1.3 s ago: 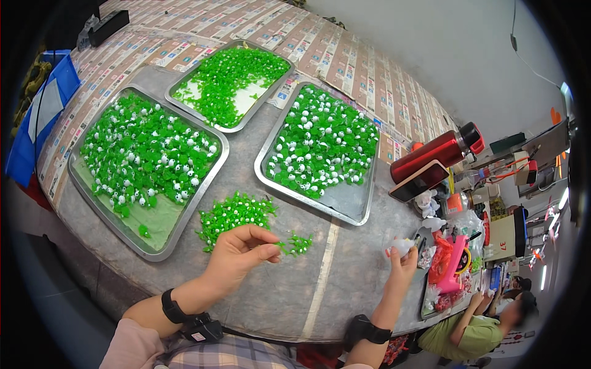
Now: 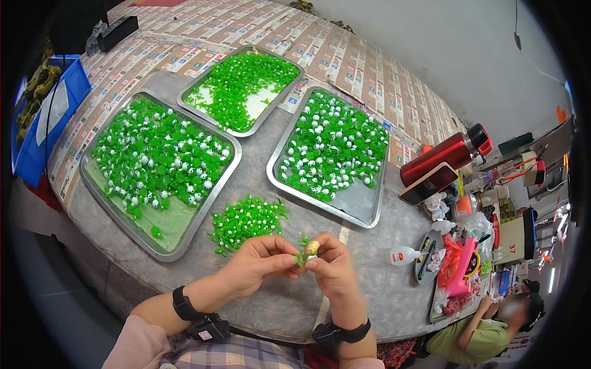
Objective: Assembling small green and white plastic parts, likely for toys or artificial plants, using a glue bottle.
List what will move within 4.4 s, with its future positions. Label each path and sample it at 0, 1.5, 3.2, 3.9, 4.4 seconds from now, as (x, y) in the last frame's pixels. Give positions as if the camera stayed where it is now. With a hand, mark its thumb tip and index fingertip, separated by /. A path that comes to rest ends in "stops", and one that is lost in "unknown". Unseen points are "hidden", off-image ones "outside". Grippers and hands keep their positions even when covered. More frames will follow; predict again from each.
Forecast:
small green plastic sprig: hidden hidden hidden (316, 254) (303, 256)
left hand: (290, 257)/(295, 253) (289, 252)/(293, 249) (282, 241)/(288, 243) (287, 249)/(293, 247) (289, 256)/(299, 248)
right hand: (308, 262)/(311, 248) (308, 260)/(313, 248) (307, 262)/(312, 259) (325, 257)/(326, 253) (315, 261)/(320, 256)

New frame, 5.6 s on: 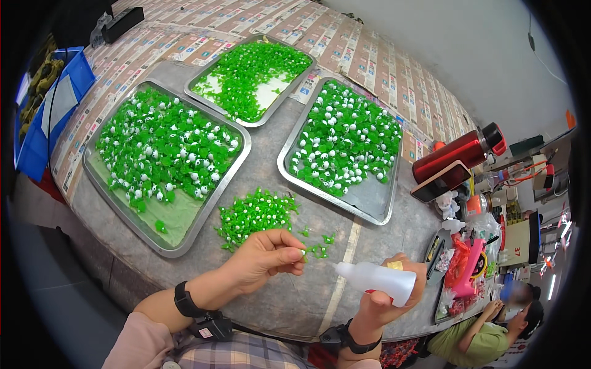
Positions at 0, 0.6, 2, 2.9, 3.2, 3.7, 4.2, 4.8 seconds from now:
white plastic glue bottle: (379, 280) (377, 277) (427, 241) (415, 253) stops
left hand: (295, 251)/(299, 249) (295, 250)/(297, 250) (293, 246)/(297, 240) (292, 246)/(293, 239) (292, 245)/(295, 239) (292, 243)/(294, 238) (292, 244)/(295, 240) (290, 247)/(295, 243)
right hand: (364, 304)/(393, 272) (367, 296)/(390, 268) (422, 244)/(431, 236) (371, 157)/(378, 149) (369, 164)/(370, 159) (362, 164)/(364, 156) (401, 182)/(399, 174) (361, 213)/(366, 205)

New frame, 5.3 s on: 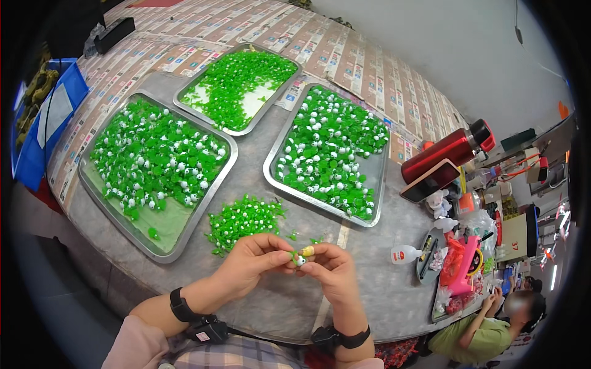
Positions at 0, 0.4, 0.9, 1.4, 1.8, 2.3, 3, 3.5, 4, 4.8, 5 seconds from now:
white plastic glue bottle: (404, 254) (404, 254) (404, 254) (404, 254) (404, 254) (404, 254) (404, 254) (421, 265) (360, 283) (358, 278) (368, 283)
small green plastic sprig: hidden hidden hidden hidden (311, 256) (309, 271) (292, 264) (293, 260) stops
left hand: (284, 254)/(291, 250) (285, 252)/(290, 248) (288, 261)/(290, 257) (291, 265)/(288, 259) (198, 200)/(222, 194) (291, 261)/(301, 256) (288, 260)/(292, 259) (287, 259)/(294, 253) stops
right hand: (304, 264)/(304, 251) (310, 263)/(312, 249) (305, 264)/(304, 251) (306, 264)/(301, 250) (332, 256)/(338, 252) (310, 277)/(318, 267) (415, 258)/(429, 254) (416, 275)/(427, 252) (340, 304)/(380, 273) (354, 298)/(378, 271) (363, 301)/(384, 274)

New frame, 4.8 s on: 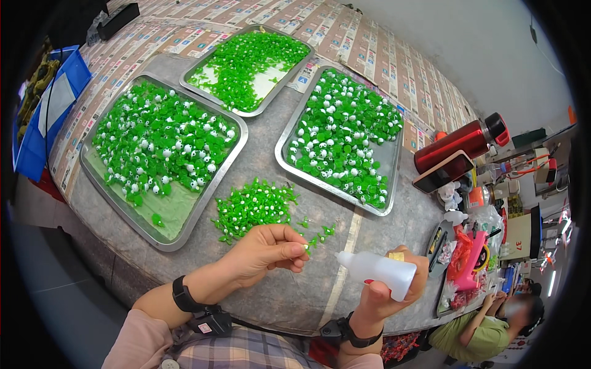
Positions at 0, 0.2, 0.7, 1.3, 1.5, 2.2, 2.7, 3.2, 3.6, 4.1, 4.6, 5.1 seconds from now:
white plastic glue bottle: (380, 272) (390, 278) (372, 272) (422, 243) stops
white bead with green leaf: hidden hidden hidden hidden hidden (346, 229) (317, 243) (313, 245) (316, 250) hidden hidden hidden
small green plastic sprig: hidden hidden hidden hidden hidden hidden hidden hidden hidden (330, 231) (331, 237) (320, 251)
left hand: (298, 246)/(302, 246) (299, 247)/(304, 243) (297, 246)/(302, 238) (297, 241)/(299, 235) (294, 240)/(294, 234) (298, 244)/(303, 240) (296, 240)/(301, 235) (300, 246)/(303, 240) (304, 254)/(303, 247) (217, 182)/(239, 180) (297, 238)/(304, 236) (309, 260)/(318, 239)
right hand: (374, 294)/(395, 264) (382, 296)/(401, 268) (361, 290)/(392, 262) (423, 242)/(436, 234) (432, 220)/(441, 215) (355, 232)/(356, 217) (320, 250)/(323, 236) (317, 252)/(322, 240) (320, 253)/(316, 238) (347, 235)/(351, 227) (332, 246)/(336, 240) (327, 257)/(327, 249)

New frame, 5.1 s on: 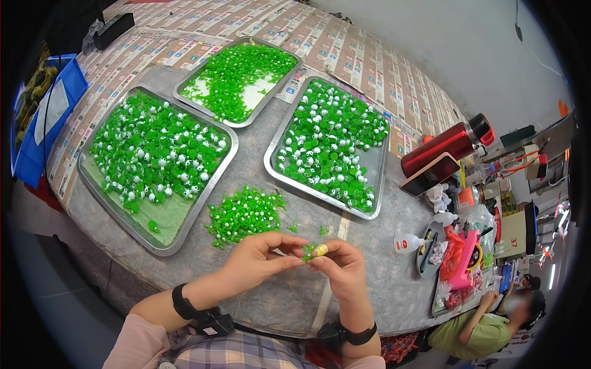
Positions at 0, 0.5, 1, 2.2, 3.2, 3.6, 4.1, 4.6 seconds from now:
white plastic glue bottle: (407, 244) (407, 244) (409, 244) (358, 267) (362, 267) (419, 233) (407, 240) (407, 240)
small green plastic sprig: (307, 253) (304, 259) (298, 250) (292, 247) (293, 244) stops
left hand: (298, 261)/(306, 242) (298, 266)/(304, 253) (290, 252)/(295, 247) (286, 246)/(291, 244) (285, 246)/(286, 240) (282, 240)/(287, 235) (281, 240)/(283, 236) (283, 241)/(287, 237)
right hand: (315, 259)/(315, 251) (310, 264)/(310, 257) (404, 243)/(419, 237) (342, 287)/(375, 258) (363, 286)/(377, 261) (424, 237)/(425, 227) (425, 228)/(437, 221) (358, 214)/(364, 206)

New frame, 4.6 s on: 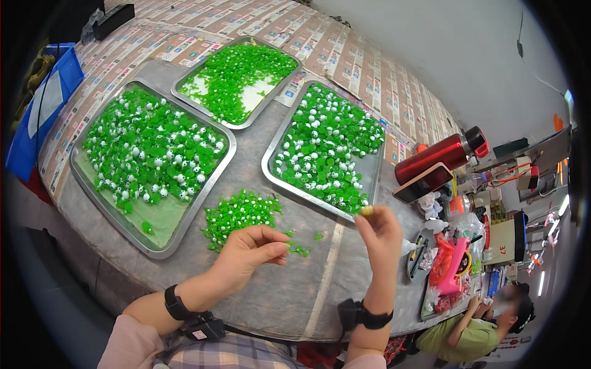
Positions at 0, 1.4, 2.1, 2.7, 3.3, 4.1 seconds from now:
small green plastic sprig: (290, 245) (292, 250) (294, 257) (293, 256) hidden hidden
white bead with green leaf: (358, 212) (299, 251) (299, 257) (298, 255) hidden hidden
left hand: (281, 246)/(285, 242) (284, 255)/(287, 248) (287, 259)/(288, 254) (287, 260)/(285, 255) (265, 228)/(275, 231) (288, 255)/(296, 249)
right hand: (354, 221)/(361, 213) (305, 255)/(307, 248) (304, 261)/(300, 246) (304, 256)/(297, 244) (311, 255)/(316, 251) (418, 260)/(433, 257)

